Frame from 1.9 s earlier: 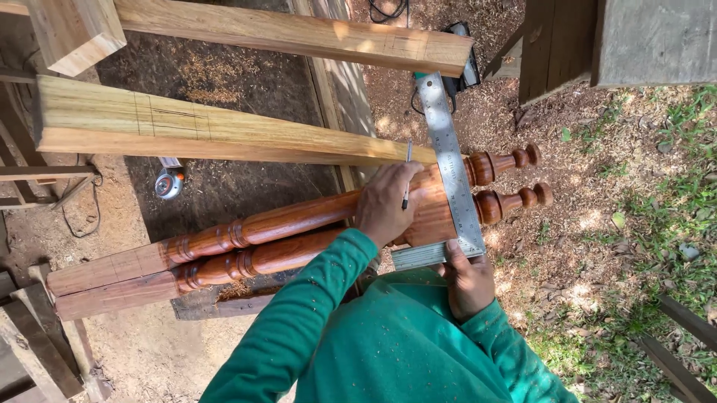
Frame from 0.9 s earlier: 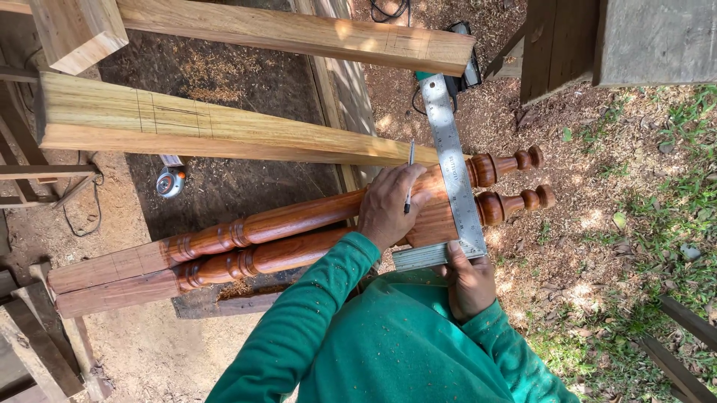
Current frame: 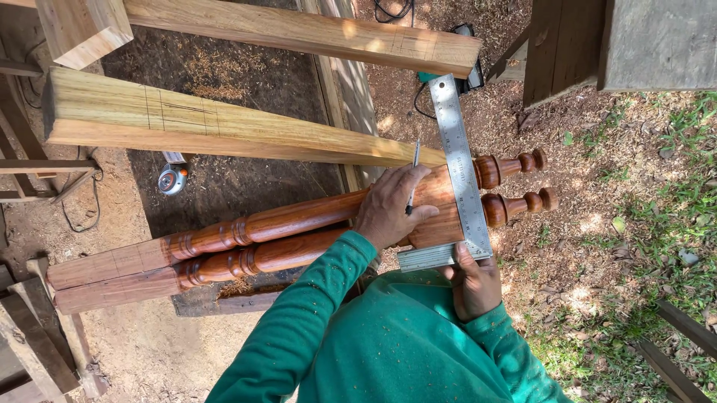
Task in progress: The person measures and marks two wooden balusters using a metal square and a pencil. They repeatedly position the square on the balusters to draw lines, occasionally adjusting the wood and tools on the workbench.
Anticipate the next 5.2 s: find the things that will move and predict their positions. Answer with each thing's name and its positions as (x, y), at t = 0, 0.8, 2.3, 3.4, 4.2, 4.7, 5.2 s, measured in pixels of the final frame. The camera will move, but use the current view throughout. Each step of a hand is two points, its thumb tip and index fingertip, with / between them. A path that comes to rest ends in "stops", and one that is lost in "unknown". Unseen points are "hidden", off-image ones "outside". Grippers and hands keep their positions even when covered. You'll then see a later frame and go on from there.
metal try square: (463, 176) (512, 197) (540, 207) (539, 207) (539, 207) (536, 207) (494, 198)
silver pencil with black cap: (413, 177) (350, 202) (418, 264) (374, 253) (398, 249) (399, 250) (366, 256)
left hand: (436, 209)/(428, 170) (367, 209)/(366, 195) (424, 270)/(417, 225) (379, 249)/(394, 238) (410, 248)/(409, 236) (410, 248)/(410, 237) (377, 244)/(394, 251)
right hand: (463, 246)/(463, 240) (518, 273)/(511, 260) (614, 217)/(613, 219) (608, 216)/(614, 219) (607, 215)/(612, 218) (607, 218)/(609, 215) unknown

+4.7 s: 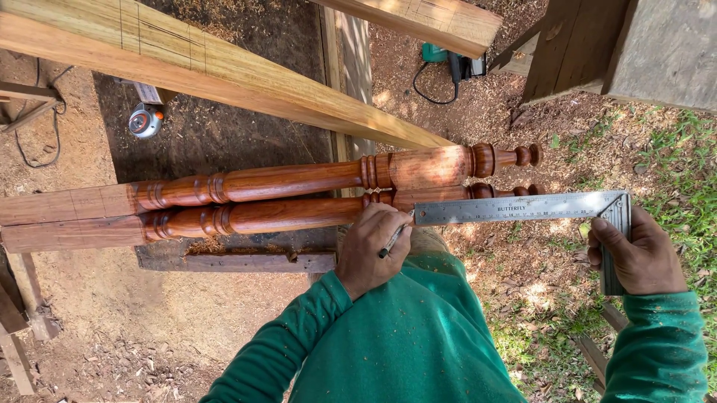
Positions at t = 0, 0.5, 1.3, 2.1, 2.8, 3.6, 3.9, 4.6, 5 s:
metal try square: (531, 207) (494, 193) (426, 167) (423, 159) stops
silver pencil with black cap: (397, 233) (365, 235) (407, 241) (412, 235) stops
left hand: (408, 232)/(409, 221) (379, 223)/(393, 232) (433, 248)/(427, 270) (433, 243)/(430, 265) (434, 244)/(429, 266) (434, 243)/(429, 266) (434, 244)/(429, 267) (435, 244)/(428, 265) (433, 244)/(421, 266)

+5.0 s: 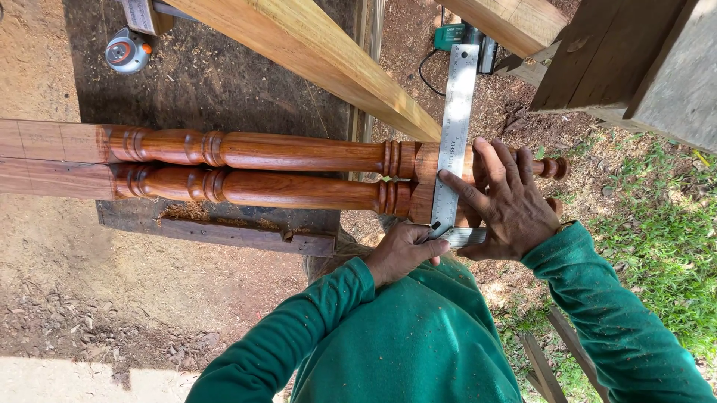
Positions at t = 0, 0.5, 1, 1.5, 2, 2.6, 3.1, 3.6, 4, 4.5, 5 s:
metal try square: (451, 153) (450, 157) (447, 157) (449, 157) (447, 159) (449, 166) (510, 224) (455, 294) (433, 285) (406, 275) (419, 293)
silver pencil with black cap: (427, 233) (398, 200) (419, 193) (419, 253) (424, 202) (407, 261) (383, 246) (335, 246) (321, 269) (296, 286) (274, 267)
left hand: (450, 244)/(433, 266) (415, 194)/(421, 177) (433, 182)/(439, 163) (433, 236)/(435, 226) (437, 188)/(442, 173) (416, 261)/(395, 283) (396, 261)/(390, 257) (344, 261)/(349, 254) (318, 290)/(338, 258) (295, 307)/(301, 306) (324, 290)/(331, 285)
right hand: (458, 250)/(443, 171) (461, 250)/(442, 170) (464, 249)/(441, 170) (464, 252)/(442, 170) (465, 251)/(441, 170) (460, 253)/(451, 233) (544, 298)/(562, 289) (510, 331)/(494, 335) unknown

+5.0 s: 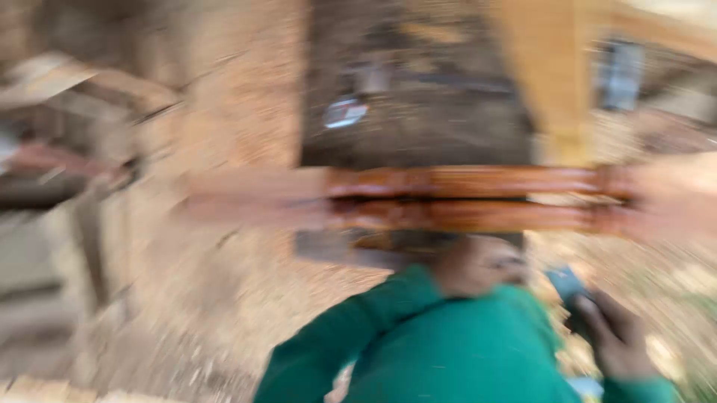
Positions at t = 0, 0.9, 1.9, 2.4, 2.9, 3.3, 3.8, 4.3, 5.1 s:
metal try square: (574, 293) (640, 323) (656, 317) (641, 348) (488, 284) (364, 143) (348, 154) stops
silver pencil with black cap: (467, 253) (402, 243) (406, 238) (480, 273) (453, 272) hidden hidden hidden (333, 150)
wooden marking gauge: (373, 76) (373, 76) (373, 76) (373, 76) (373, 76) (373, 76) (373, 76) (393, 141) (440, 299)
left hand: (522, 273)/(519, 271) (411, 245)/(419, 221) (421, 243)/(421, 219) (489, 271)/(492, 257) (449, 257)/(442, 260) (337, 153)/(332, 158) (343, 149)/(333, 140) (344, 102)/(337, 73) (398, 275)/(384, 263)
right hand: (584, 304)/(572, 296) (629, 283)/(628, 259) (632, 279)/(636, 251) (503, 288)/(497, 268) (485, 276)/(489, 265) (570, 275)/(586, 248) (561, 334)/(571, 328) unknown

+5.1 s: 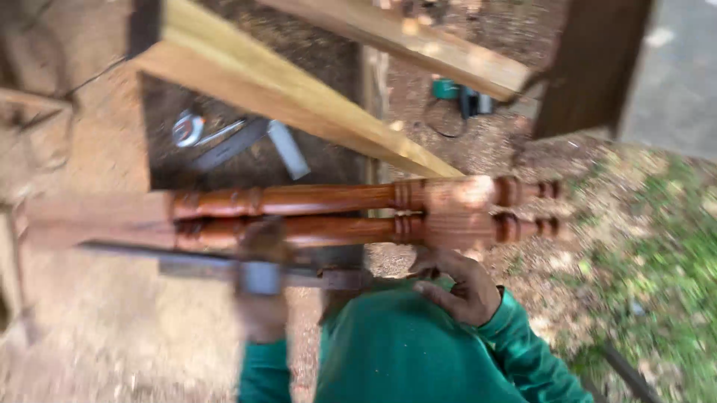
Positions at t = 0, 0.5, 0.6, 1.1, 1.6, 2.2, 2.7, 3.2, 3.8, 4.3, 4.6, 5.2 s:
metal try square: (237, 143) (237, 143) (237, 143) (237, 143) (237, 143) (237, 143) (237, 143) (237, 143) (225, 123) (300, 264) (372, 303) (562, 236)
wooden marking gauge: (260, 274) (341, 302) (345, 316) (397, 358) (467, 333) (495, 346) (618, 381) (575, 260) (601, 230) (632, 193) (646, 184) (639, 183)
left hand: (269, 260)/(252, 247) (336, 283)/(360, 269) (341, 289)/(360, 267) (409, 364)/(376, 313) (505, 329)/(428, 302) (499, 331)/(445, 311) (573, 350)/(524, 292) (371, 212)/(368, 223) (283, 131)/(271, 133) (334, 267)/(314, 240) (380, 334)/(389, 296) (512, 278)/(499, 237)
right hand: (422, 291)/(417, 273) (380, 307)/(372, 267) (386, 313)/(380, 285) (444, 314)/(431, 306) (486, 291)/(479, 290) (498, 280)/(476, 270) (632, 272)/(498, 285) (602, 178)/(567, 210) (640, 208)/(585, 202) (633, 162)/(579, 174) (630, 148)/(580, 169) (615, 151)/(582, 180)

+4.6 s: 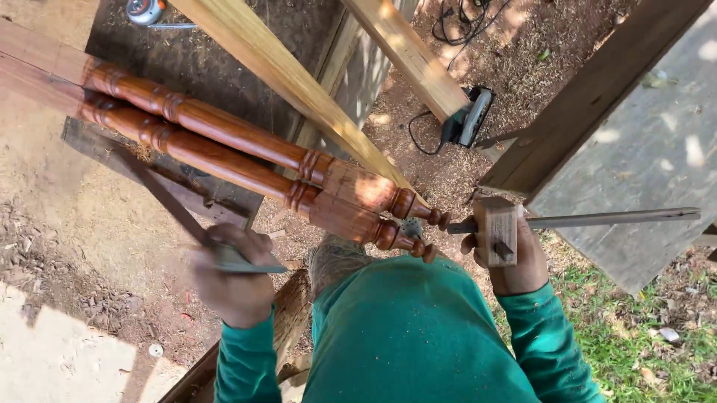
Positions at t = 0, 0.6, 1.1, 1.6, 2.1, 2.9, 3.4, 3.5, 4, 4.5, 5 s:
metal try square: (185, 218) (386, 239) (388, 237) (387, 237) (390, 237) (391, 238) (389, 236) (387, 238) (302, 262) (285, 292) (287, 293)
wooden marking gauge: (496, 232) (491, 230) (492, 230) (494, 230) (496, 234) (496, 236) (494, 233) (495, 231) (495, 239) (469, 232) (459, 234)
left hand: (195, 254)/(226, 229) (354, 268)/(362, 227) (362, 264)/(370, 221) (364, 261)/(373, 220) (367, 260)/(378, 219) (365, 260)/(376, 220) (362, 260)/(373, 220) (362, 261)/(373, 223) (302, 289)/(288, 260) (290, 319)/(271, 294) (290, 322)/(273, 296)
right hand: (527, 205)/(481, 207) (515, 203)/(482, 219) (515, 198)/(487, 229) (517, 197)/(493, 233) (520, 200)/(493, 235) (519, 200)/(489, 232) (518, 195)/(486, 229) (517, 199)/(488, 228) (509, 216)/(479, 214) (477, 209)/(450, 210) (463, 209)/(437, 210)

